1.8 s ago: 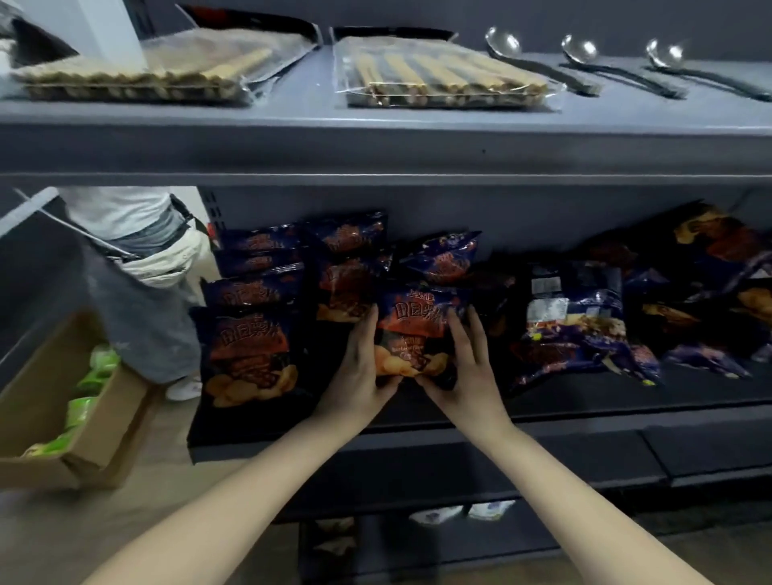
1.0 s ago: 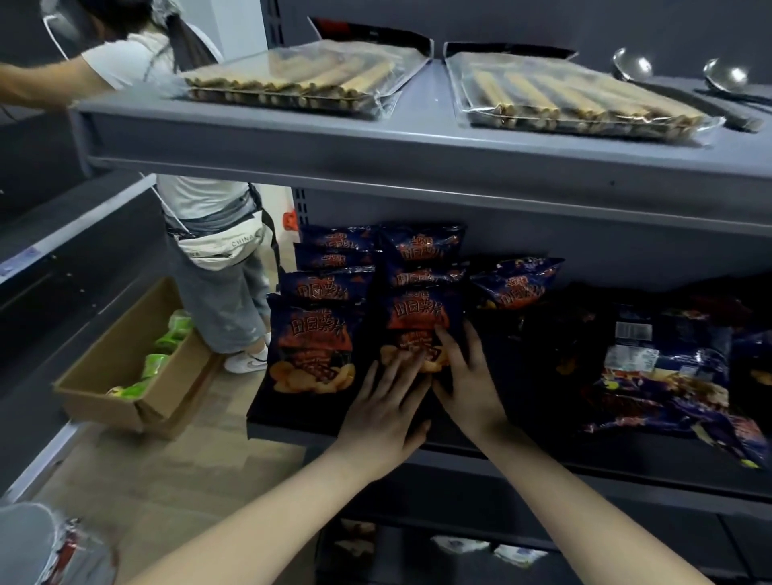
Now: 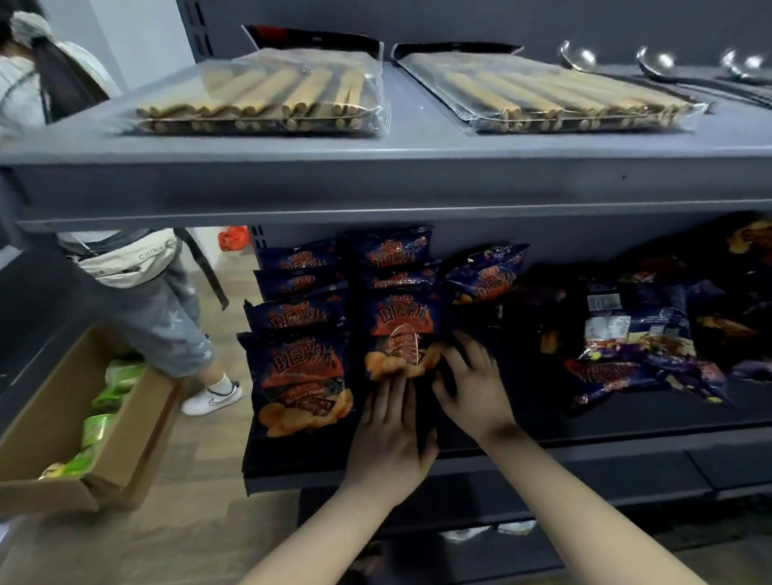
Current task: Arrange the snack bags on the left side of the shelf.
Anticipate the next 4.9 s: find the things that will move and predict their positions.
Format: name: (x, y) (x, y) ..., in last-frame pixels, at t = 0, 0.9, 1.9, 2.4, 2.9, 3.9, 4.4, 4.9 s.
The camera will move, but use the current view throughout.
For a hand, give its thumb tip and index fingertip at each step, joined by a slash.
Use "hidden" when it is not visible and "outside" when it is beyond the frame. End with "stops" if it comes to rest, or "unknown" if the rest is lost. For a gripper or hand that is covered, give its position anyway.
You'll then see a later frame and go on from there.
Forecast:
dark blue chip bag: (486, 273) (486, 273) (484, 270) (470, 238) (411, 365) (419, 402) (416, 380) (407, 384)
left hand: (430, 431)/(404, 397) (423, 438)/(403, 409) (430, 428)/(415, 390) (434, 428)/(416, 381) (429, 396)/(378, 337) (394, 424)/(374, 401) (400, 467)/(385, 397) (394, 447)/(368, 405)
right hand: (438, 381)/(436, 349) (453, 379)/(455, 341) (509, 282)/(502, 253) (490, 260)/(510, 213) (435, 395)/(433, 326) (440, 409)/(435, 380) (414, 397)/(452, 341) (417, 410)/(461, 345)

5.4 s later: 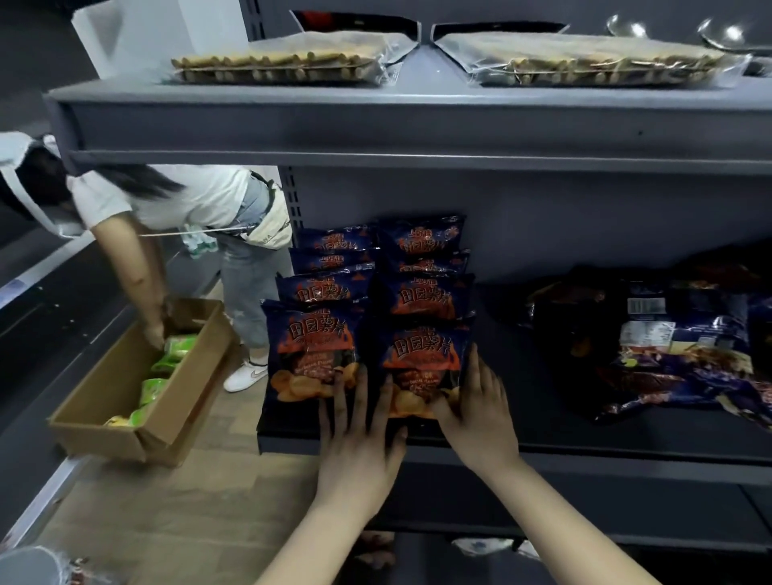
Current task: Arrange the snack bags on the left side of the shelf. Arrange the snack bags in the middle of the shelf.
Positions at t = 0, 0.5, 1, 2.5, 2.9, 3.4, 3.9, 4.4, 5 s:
dark blue chip bag: (421, 365) (402, 367) stops
dark blue chip bag: (684, 332) (684, 332) (684, 332) (723, 266) (607, 268) (608, 335) (623, 264) (576, 239) (516, 260)
left hand: (401, 429)/(383, 382) (470, 411)/(466, 344) (642, 404)/(647, 328) (719, 292)/(671, 254) (581, 247)/(561, 280) (588, 285)/(556, 334) (530, 245)/(513, 252) (586, 335)/(516, 289) (615, 352)/(582, 303)
right hand: (431, 392)/(472, 341) (480, 371)/(511, 323) (686, 392)/(734, 334) (749, 298)/outside (679, 277)/(688, 227) (638, 276)/(617, 244) (627, 267)/(633, 240) (577, 238)/(590, 214) (530, 282)/(524, 268)

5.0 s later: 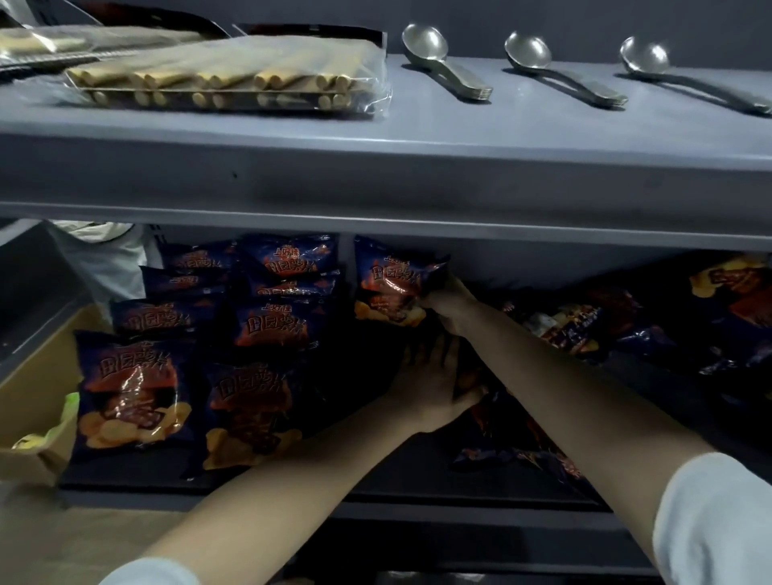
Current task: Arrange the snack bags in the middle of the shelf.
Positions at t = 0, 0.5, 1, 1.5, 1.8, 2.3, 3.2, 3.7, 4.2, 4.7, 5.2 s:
dark blue chip bag: (646, 458) (646, 458) (646, 458) (646, 458) (646, 458) (646, 458) outside outside (441, 342) (405, 434) (402, 324)
left hand: (481, 385)/(459, 330) (476, 384)/(454, 330) (474, 363)/(447, 306) (658, 439)/(623, 351) (630, 490)/(615, 398) (623, 452)/(618, 386) (613, 419)/(608, 365) (710, 360)/(601, 281) (426, 337)/(416, 314) (401, 406)/(379, 361) (387, 397)/(392, 348)
right hand: (414, 306)/(412, 289) (411, 292)/(429, 270) (479, 274)/(505, 245) (612, 341)/(616, 313) (633, 454)/(635, 400) (653, 457)/(677, 399) (676, 431)/(703, 391) (699, 310)/(713, 285) (496, 353)/(495, 324) (411, 434)/(403, 373) (408, 329)/(419, 298)

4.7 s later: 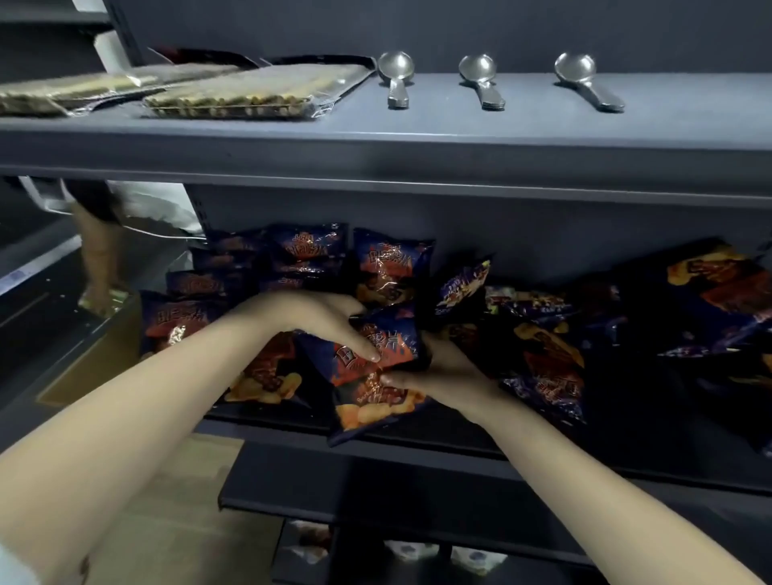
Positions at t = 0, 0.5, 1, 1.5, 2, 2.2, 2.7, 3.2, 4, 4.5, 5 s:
dark blue chip bag: (372, 372) (384, 293) (378, 298) (371, 296) (375, 286) stops
dark blue chip bag: (546, 368) (546, 368) (546, 368) (546, 368) (546, 368) (546, 368) (546, 368) (572, 396) (508, 359) (345, 409) (383, 327)
left hand: (376, 357)/(368, 327) (373, 357)/(380, 317) (404, 410)/(403, 369) (404, 413)/(402, 369) (448, 363)/(438, 343) (494, 404)/(498, 355) (549, 421)/(573, 374) (545, 426)/(567, 384) (464, 334)/(497, 341) (322, 375)/(346, 392) (336, 385)/(355, 372)
right hand: (383, 379)/(383, 333) (397, 303)/(410, 279) (402, 307)/(425, 288) (391, 304)/(407, 288) (463, 309)/(462, 287) (521, 339)/(515, 320) (562, 432)/(586, 374) (561, 436)/(581, 385) (557, 322)/(547, 286) (349, 397)/(342, 347) (389, 325)/(409, 301)

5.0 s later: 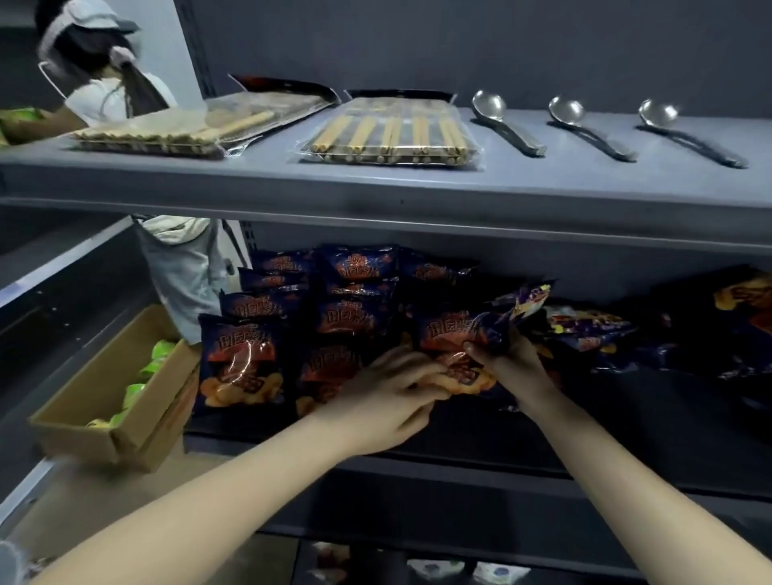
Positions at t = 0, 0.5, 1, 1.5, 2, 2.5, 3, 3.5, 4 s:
dark blue chip bag: (461, 347) (442, 350) (437, 350) (431, 340) (430, 341) (422, 339) (440, 337) stops
dark blue chip bag: (537, 373) (537, 373) (537, 373) (537, 373) (537, 373) (537, 373) (537, 373) (545, 381) (560, 388)
left hand: (428, 408)/(443, 393) (472, 418)/(446, 356) (471, 423)/(442, 359) (453, 408)/(435, 361) (454, 413)/(433, 362) (457, 423)/(435, 359) (473, 419)/(469, 358) (540, 410)/(529, 346) (575, 417)/(554, 351)
right hand: (461, 345)/(475, 320) (445, 351)/(472, 336) (446, 345)/(484, 328) (447, 339)/(485, 325) (447, 344)/(480, 331) (440, 366)/(474, 337) (553, 395)/(578, 359) (550, 416)/(562, 362) (586, 419)/(588, 381)

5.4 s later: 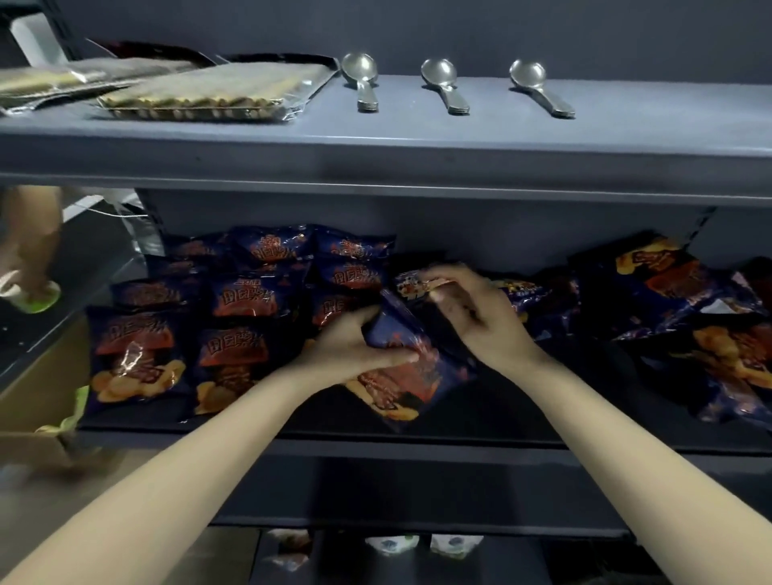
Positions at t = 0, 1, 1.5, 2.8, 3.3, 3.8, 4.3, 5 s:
dark blue chip bag: (408, 362) (356, 349) (350, 353) (331, 364) stops
left hand: (415, 357)/(409, 324) (348, 376)/(333, 335) (342, 376)/(332, 334) (680, 413)/(711, 363) (622, 366)/(637, 320) (431, 297)/(428, 244) (504, 329)/(505, 283) (468, 306)/(482, 264)
right hand: (432, 293)/(418, 277) (360, 363)/(398, 319) (361, 363)/(396, 323) (723, 412)/(771, 374) (649, 358)/(665, 314) (488, 326)/(482, 282) (524, 323)/(516, 289) (505, 296)/(487, 257)

